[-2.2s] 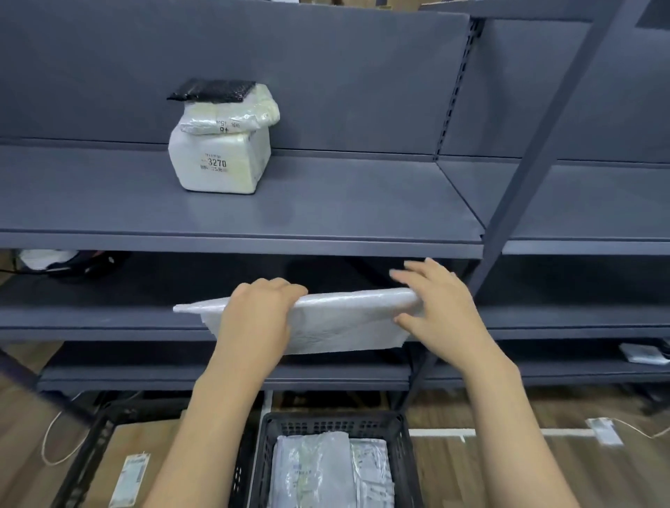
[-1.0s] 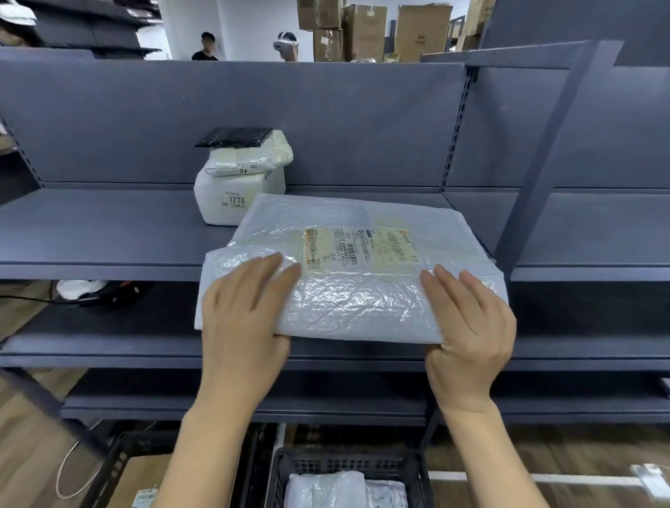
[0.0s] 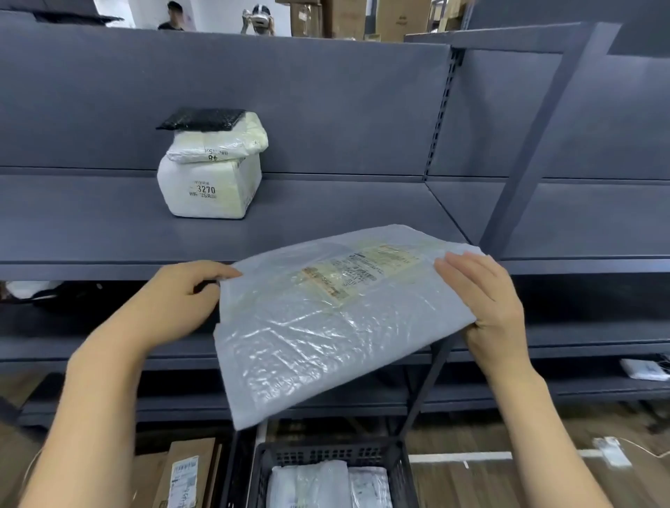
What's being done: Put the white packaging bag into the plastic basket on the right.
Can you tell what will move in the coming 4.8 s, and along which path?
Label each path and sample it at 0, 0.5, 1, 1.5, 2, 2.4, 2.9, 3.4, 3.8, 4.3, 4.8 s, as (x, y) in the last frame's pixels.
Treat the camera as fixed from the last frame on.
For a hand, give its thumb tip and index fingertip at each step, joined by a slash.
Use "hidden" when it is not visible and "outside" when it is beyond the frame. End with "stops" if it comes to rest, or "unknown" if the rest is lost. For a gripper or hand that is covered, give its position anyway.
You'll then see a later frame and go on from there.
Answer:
large flat white bubble mailer: (340, 309) (325, 353) (321, 289) (352, 275) (350, 344) outside outside outside outside outside outside
left hand: (220, 283)/(255, 282) (290, 278)/(290, 290) (247, 274)/(245, 262) (307, 321)/(255, 248) (309, 376)/(280, 310) outside/(286, 481) outside outside/(327, 491) outside/(332, 499) outside/(343, 481) outside/(348, 485)
right hand: (453, 287)/(445, 259) (425, 288)/(431, 253) (392, 326)/(427, 265) (384, 313)/(443, 245) (386, 371)/(424, 306) outside/(395, 467) outside outside/(390, 499) outside/(389, 498) outside/(368, 481) outside/(373, 496)

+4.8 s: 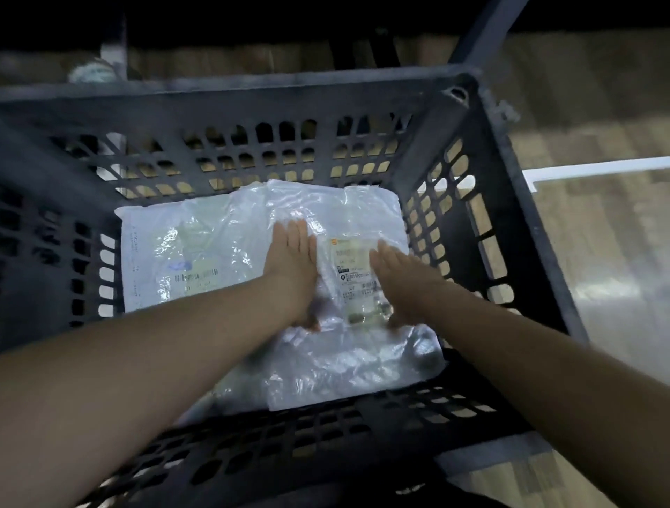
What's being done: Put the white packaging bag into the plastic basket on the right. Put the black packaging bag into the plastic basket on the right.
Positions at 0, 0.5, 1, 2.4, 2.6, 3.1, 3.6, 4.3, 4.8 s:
large flat white bubble mailer: (343, 293) (345, 297) (344, 296) (342, 271) stops
left hand: (327, 317)/(314, 224) (318, 338)/(312, 233) (309, 332)/(304, 224) unknown
right hand: (387, 318)/(371, 240) (380, 338)/(377, 258) (380, 335)/(380, 241) unknown

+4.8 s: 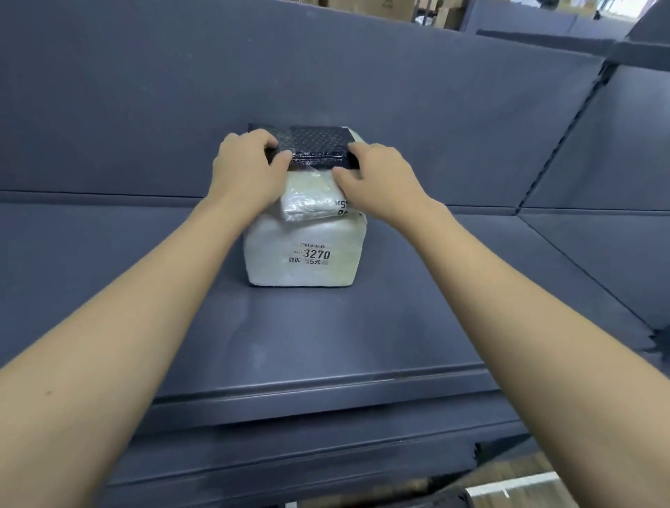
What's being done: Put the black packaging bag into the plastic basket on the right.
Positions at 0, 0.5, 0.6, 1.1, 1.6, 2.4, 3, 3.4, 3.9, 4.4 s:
small black bubble mailer: (309, 147) (352, 271) (371, 315) (437, 451) outside outside outside outside outside outside
left hand: (285, 146)/(275, 141) (327, 330)/(330, 298) (345, 386)/(357, 360) (395, 500)/(392, 493) outside outside outside outside outside outside
right hand: (340, 165)/(358, 172) (405, 324)/(414, 286) (427, 376)/(430, 333) outside/(506, 451) outside/(543, 443) outside/(598, 497) outside outside outside outside

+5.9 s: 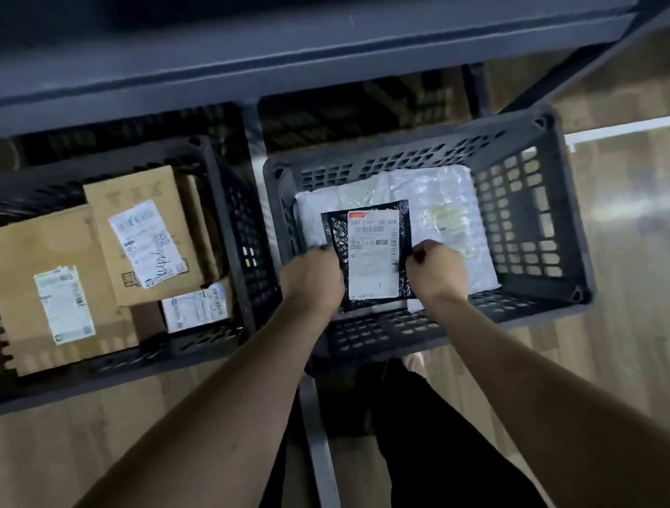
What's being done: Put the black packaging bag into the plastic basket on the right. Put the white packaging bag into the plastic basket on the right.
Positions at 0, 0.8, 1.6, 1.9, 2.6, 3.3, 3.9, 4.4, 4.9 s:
small black bubble mailer: (368, 255) (325, 217) (326, 216) (332, 217) stops
left hand: (328, 260)/(325, 261) (335, 244)/(296, 225) (335, 262)/(325, 221) (335, 270)/(328, 225) (122, 239)/outside unknown
right hand: (416, 255)/(410, 255) (361, 216)/(360, 217) (358, 236)/(343, 206) (387, 259)/(363, 226) (497, 162)/(404, 26) unknown

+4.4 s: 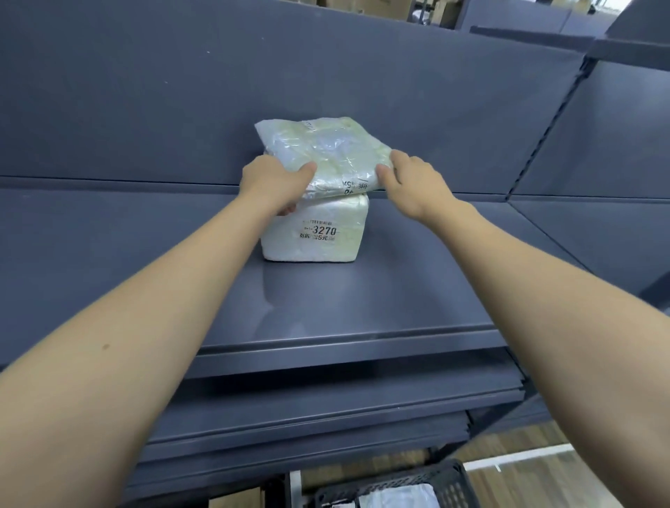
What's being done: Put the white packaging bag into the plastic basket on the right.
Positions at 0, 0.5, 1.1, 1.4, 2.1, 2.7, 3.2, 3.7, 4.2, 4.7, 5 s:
thick white taped packaging bag: (326, 157) (365, 202) (503, 363) (517, 397) (588, 442) (562, 477) (556, 481) outside (592, 483) (630, 468) (662, 458)
left hand: (310, 161)/(297, 187) (335, 237)/(306, 270) (427, 449)/(415, 414) (438, 454)/(443, 422) (497, 497)/(524, 493) (443, 482)/(464, 421) (474, 482)/(492, 435) outside/(539, 492) outside/(553, 507) outside/(542, 473) outside
right hand: (382, 166)/(394, 176) (419, 243)/(424, 224) (539, 447)/(553, 423) (600, 461)/(629, 409) outside outside outside/(644, 462) outside/(622, 475) outside outside outside

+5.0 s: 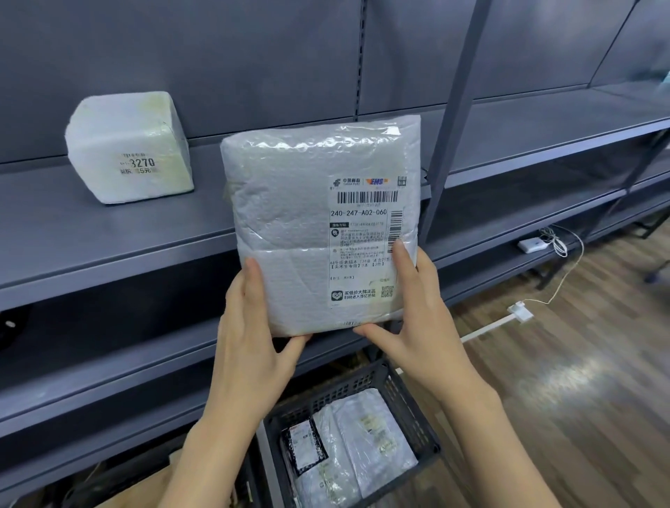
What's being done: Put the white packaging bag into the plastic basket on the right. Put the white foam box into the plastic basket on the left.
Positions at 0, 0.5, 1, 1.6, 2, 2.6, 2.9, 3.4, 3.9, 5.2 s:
thick white taped packaging bag: (322, 225) (359, 245) (336, 401) (338, 461) (322, 472) (320, 478) (320, 479) (319, 478) (320, 478) (322, 452)
left hand: (311, 329)/(248, 249) (347, 338)/(300, 268) (350, 462)/(300, 407) (349, 503)/(308, 468) outside/(300, 482) (310, 496)/(304, 485) (318, 500)/(305, 459) (315, 488)/(307, 459) (312, 496)/(310, 469) (288, 392)/(278, 369)
right hand: (355, 320)/(394, 235) (388, 333)/(424, 253) (370, 449)/(371, 381) (365, 496)/(360, 442) (351, 498)/(342, 456) (339, 488)/(335, 461) (336, 488)/(324, 447) (337, 486)/(324, 449) (340, 476)/(327, 452) (335, 404)/(330, 370)

